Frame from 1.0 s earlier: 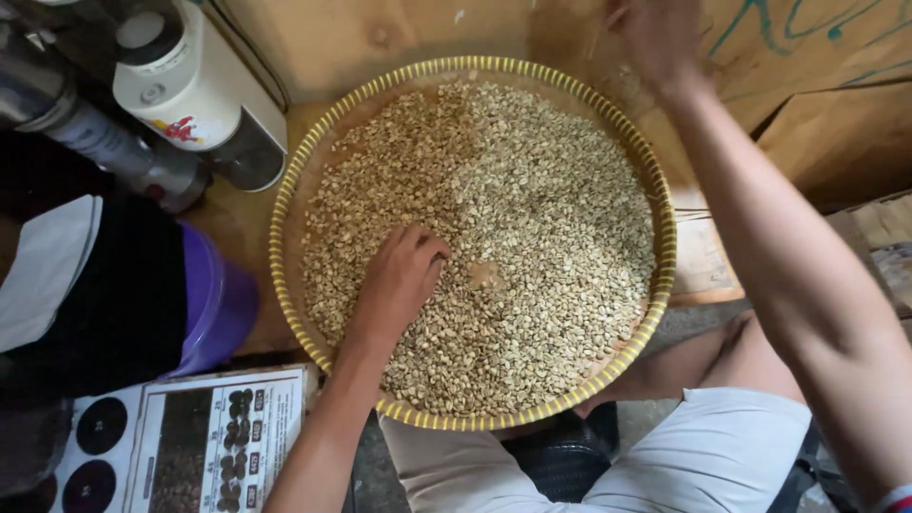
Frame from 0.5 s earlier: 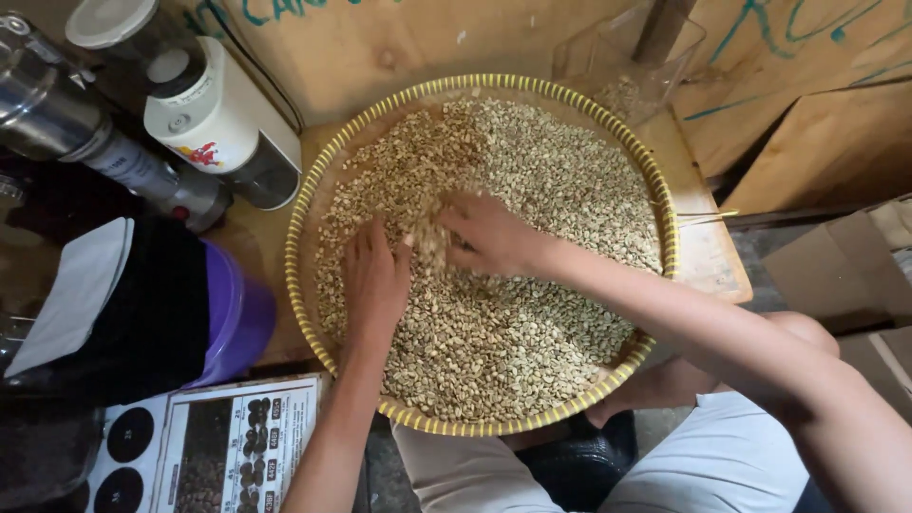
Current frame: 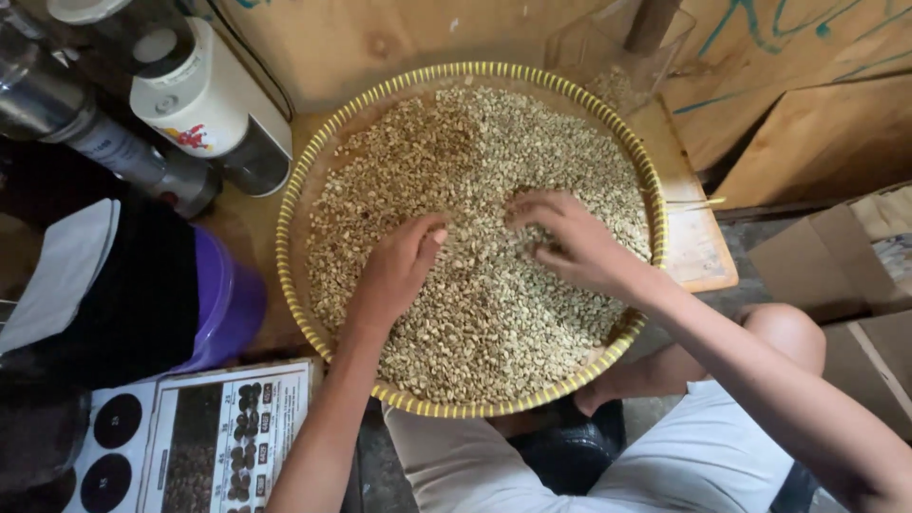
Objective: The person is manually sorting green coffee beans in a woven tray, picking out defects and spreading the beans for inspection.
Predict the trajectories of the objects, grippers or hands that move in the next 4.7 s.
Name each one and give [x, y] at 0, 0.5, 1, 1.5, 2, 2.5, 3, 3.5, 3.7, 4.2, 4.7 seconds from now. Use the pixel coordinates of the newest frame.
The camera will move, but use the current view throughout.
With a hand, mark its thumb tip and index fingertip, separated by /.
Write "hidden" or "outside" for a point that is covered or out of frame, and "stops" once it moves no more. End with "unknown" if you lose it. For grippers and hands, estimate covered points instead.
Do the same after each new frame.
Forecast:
pile of green coffee beans: [476, 242] [488, 237] [488, 246] [498, 238] [486, 240] [477, 236] [470, 241] [472, 238] [467, 235] [464, 237] [481, 234]
left hand: [439, 224]/[445, 210] [499, 292]/[445, 197] [429, 232]/[439, 192] [412, 181]/[407, 162] [434, 179]/[434, 201] [431, 181]/[421, 166] [435, 154]/[408, 134] [442, 167]/[455, 174] [448, 204]/[462, 215] [422, 209]/[404, 202] [470, 263]/[432, 195]
right hand: [528, 247]/[507, 227] [472, 272]/[457, 198] [512, 202]/[478, 167] [504, 190]/[484, 176] [484, 247]/[454, 227] [496, 183]/[485, 169] [455, 183]/[476, 130] [474, 163]/[473, 163] [475, 174]/[472, 172] [463, 262]/[439, 217] [469, 219]/[447, 167]

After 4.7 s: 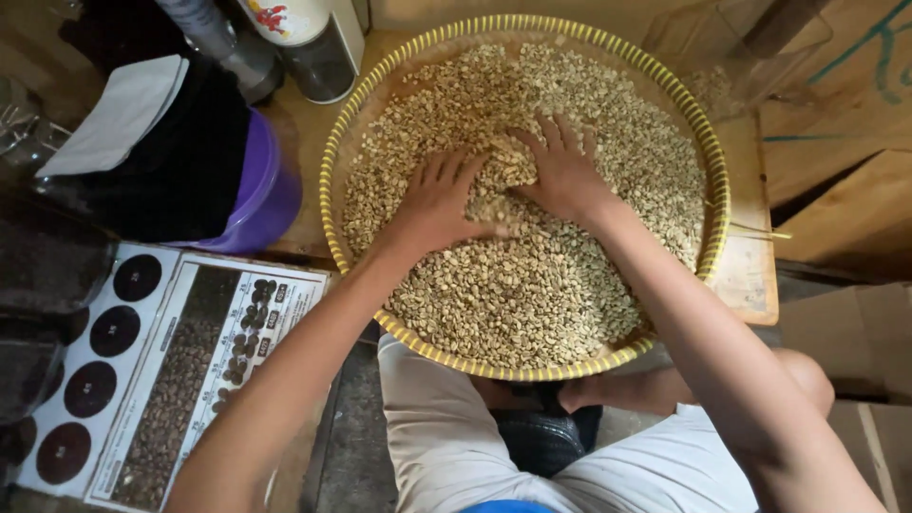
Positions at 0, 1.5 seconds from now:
left hand: [504, 228]/[486, 149] [459, 229]/[481, 143]
right hand: [514, 185]/[510, 125] [544, 225]/[517, 147]

